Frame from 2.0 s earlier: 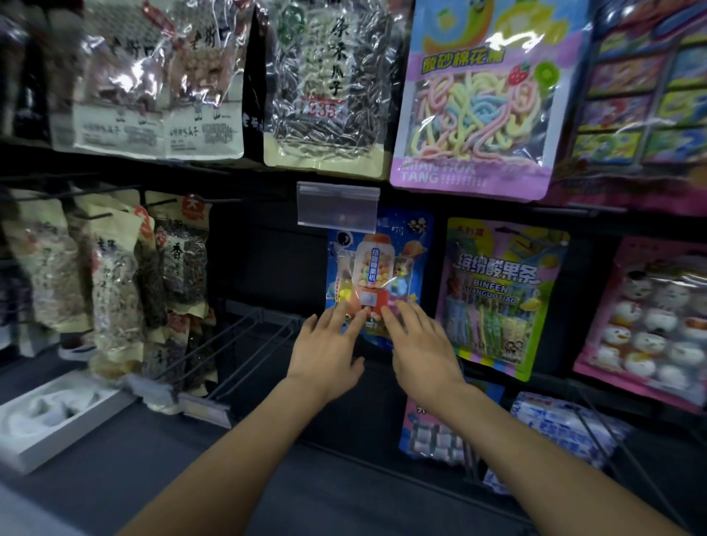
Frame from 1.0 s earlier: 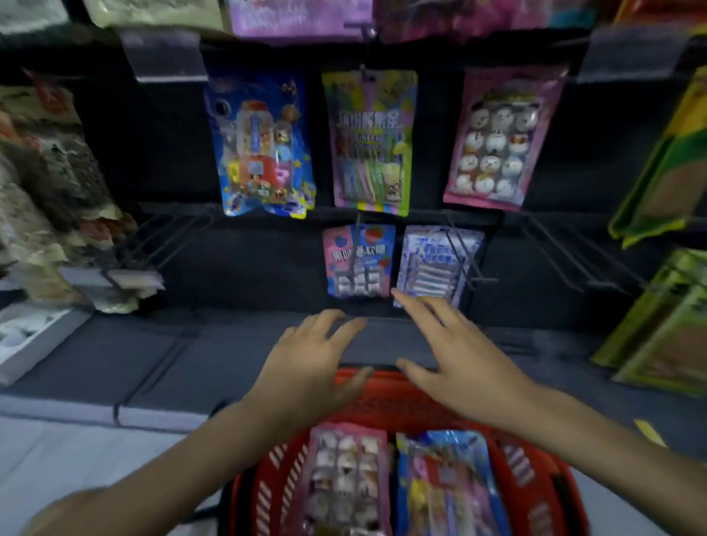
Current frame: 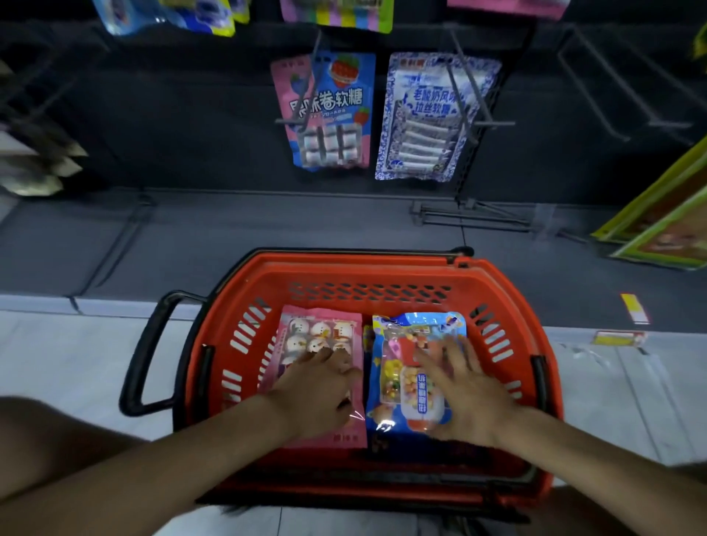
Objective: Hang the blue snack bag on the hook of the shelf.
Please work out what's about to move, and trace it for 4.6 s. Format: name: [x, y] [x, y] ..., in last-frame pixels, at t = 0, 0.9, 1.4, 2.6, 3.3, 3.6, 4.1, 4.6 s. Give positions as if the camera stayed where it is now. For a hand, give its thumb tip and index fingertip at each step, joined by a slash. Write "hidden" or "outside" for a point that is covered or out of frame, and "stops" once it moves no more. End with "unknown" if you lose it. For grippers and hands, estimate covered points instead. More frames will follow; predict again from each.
blue candy-machine snack bag: [418, 374] [418, 378] [406, 348] [322, 248] [166, 132] [26, 19] outside outside
left hand: [351, 402]/[361, 370] [365, 356]/[369, 303] [390, 359]/[404, 285] [308, 251]/[304, 237] [177, 178]/[181, 162] [53, 66]/[46, 51] unknown
right hand: [424, 436]/[416, 342] [421, 360]/[425, 347] [425, 297]/[398, 311] [358, 294]/[359, 282] [255, 164]/[272, 160] [175, 82]/[196, 58] outside outside

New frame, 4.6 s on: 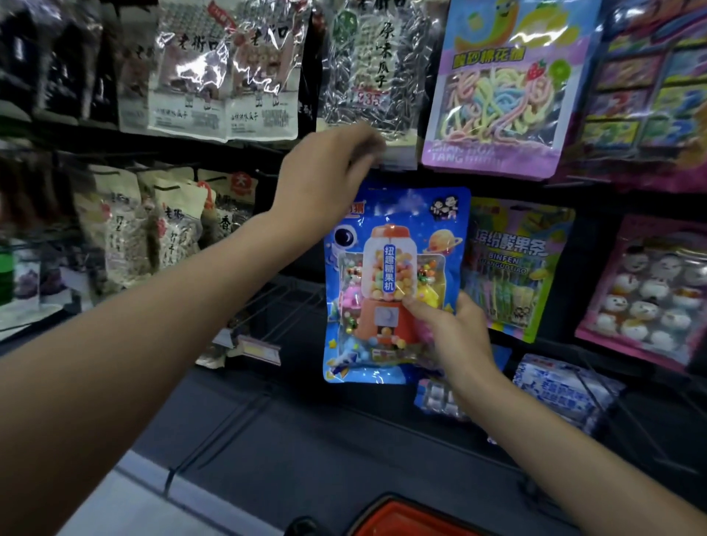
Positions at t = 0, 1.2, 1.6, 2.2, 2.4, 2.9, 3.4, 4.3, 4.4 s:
blue candy-machine snack bag: [392, 287] [378, 280] [384, 274] [387, 267] [390, 262] [390, 251] [395, 246] stops
clear plastic price tag holder: [387, 155] [385, 155] [385, 171] [384, 179] stops
left hand: [370, 148]/[375, 146] [372, 152]/[374, 154] [368, 179]/[373, 164] [379, 261]/[326, 225] [377, 263]/[329, 231] [372, 247]/[337, 225] [375, 246]/[355, 231] [375, 301]/[384, 262] [377, 302]/[386, 260]
right hand: [406, 296]/[417, 284] [393, 273]/[405, 282] [389, 278]/[405, 284] [398, 281]/[407, 280] [404, 275]/[412, 273] [401, 261]/[419, 267] [408, 256]/[428, 255] [422, 308]/[406, 269] [425, 307]/[407, 266]

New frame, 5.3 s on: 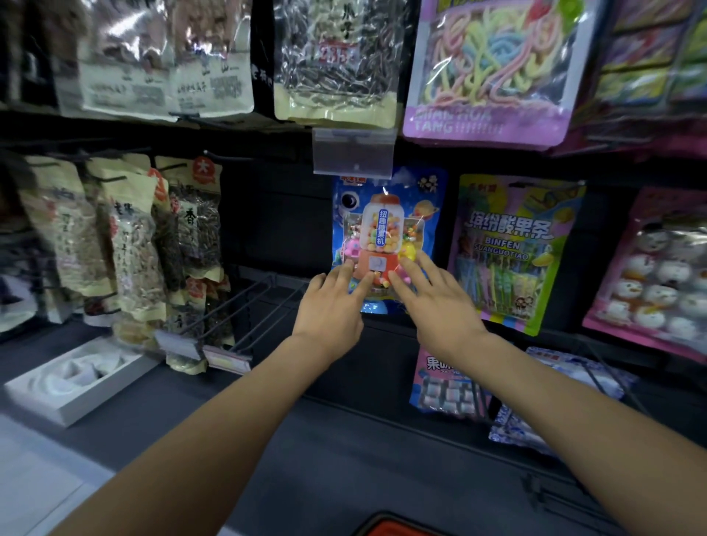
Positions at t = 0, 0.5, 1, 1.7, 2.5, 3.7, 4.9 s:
blue candy-machine snack bag: [383, 238] [387, 309] stops
left hand: [359, 308]/[370, 263] [379, 327]/[380, 271] [455, 519]/[435, 427] outside outside outside outside
right hand: [423, 315]/[394, 263] [425, 326]/[418, 268] outside/[514, 419] outside outside outside outside

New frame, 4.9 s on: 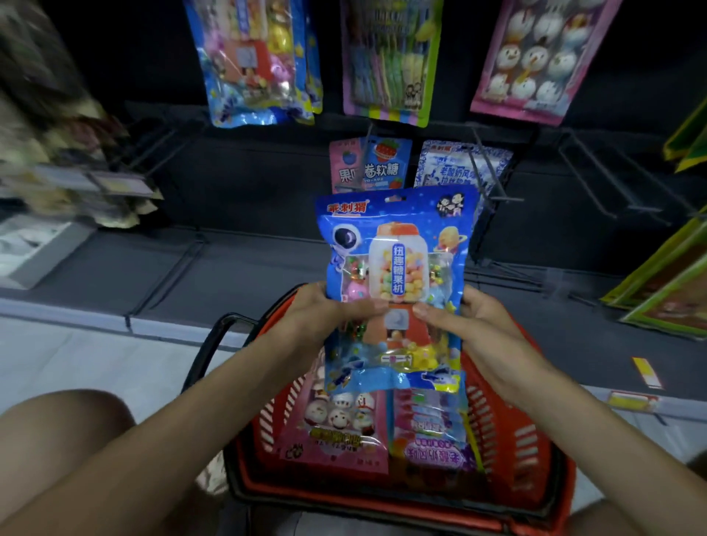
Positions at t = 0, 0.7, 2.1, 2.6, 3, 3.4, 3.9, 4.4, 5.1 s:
blue candy-machine snack bag: [395, 290] [292, 198] [210, 82] [160, 45] [152, 15] [173, 52] [172, 34] [178, 47] [174, 42]
left hand: [385, 313]/[379, 302] [247, 174]/[241, 176] outside outside outside outside outside outside outside
right hand: [415, 310]/[417, 291] [347, 230]/[362, 197] [283, 122]/[297, 96] [230, 80]/[240, 58] [186, 24]/[206, 4] [216, 56]/[234, 52] [209, 40]/[227, 30] [211, 45]/[229, 46] [186, 14]/[231, 37]

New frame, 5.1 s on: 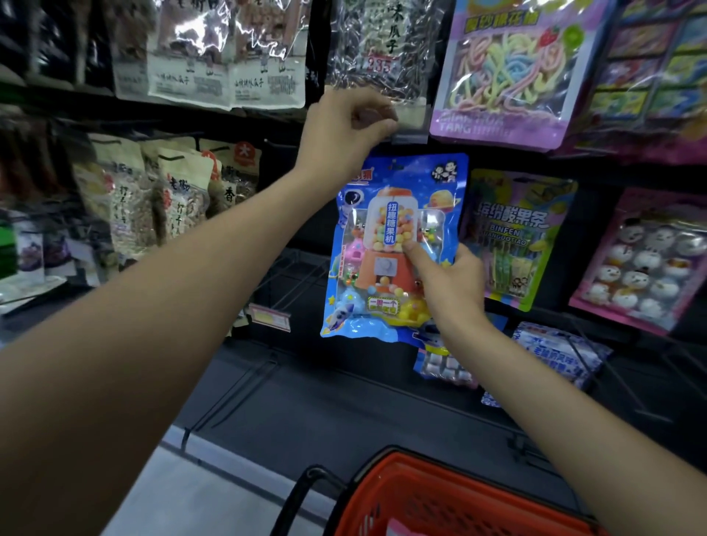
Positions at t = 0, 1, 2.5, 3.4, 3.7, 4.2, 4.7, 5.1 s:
blue candy-machine snack bag: [391, 249] [387, 246] [403, 228] stops
clear plastic price tag holder: [398, 123] [392, 151] stops
left hand: [393, 125]/[393, 123] [360, 216]/[347, 167] [395, 227]/[363, 198] [392, 242]/[367, 207] [397, 254]/[367, 215] [394, 259]/[371, 219] [383, 277]/[385, 240] [386, 299]/[384, 255]
right hand: [407, 234]/[418, 244] [396, 239]/[425, 238] [424, 232]/[463, 198] [406, 260]/[419, 219] [408, 266]/[425, 223] [412, 272]/[424, 226] [422, 295]/[416, 246] [424, 300]/[416, 249]

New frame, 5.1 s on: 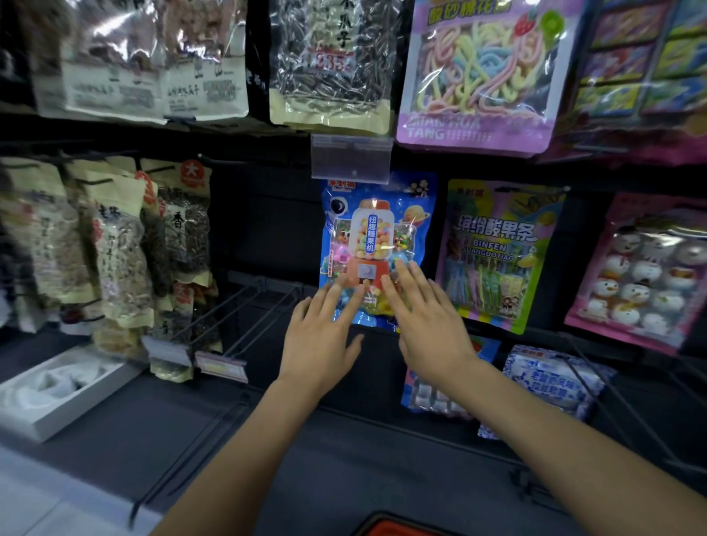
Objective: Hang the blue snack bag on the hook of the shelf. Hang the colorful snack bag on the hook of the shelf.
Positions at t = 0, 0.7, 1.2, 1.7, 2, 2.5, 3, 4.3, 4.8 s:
blue candy-machine snack bag: [372, 249] [407, 358] stops
left hand: [360, 334]/[356, 283] [399, 347]/[397, 294] outside/[477, 522] outside outside outside outside outside outside
right hand: [405, 332]/[391, 274] [445, 345]/[443, 275] outside/[543, 507] outside outside outside outside outside outside

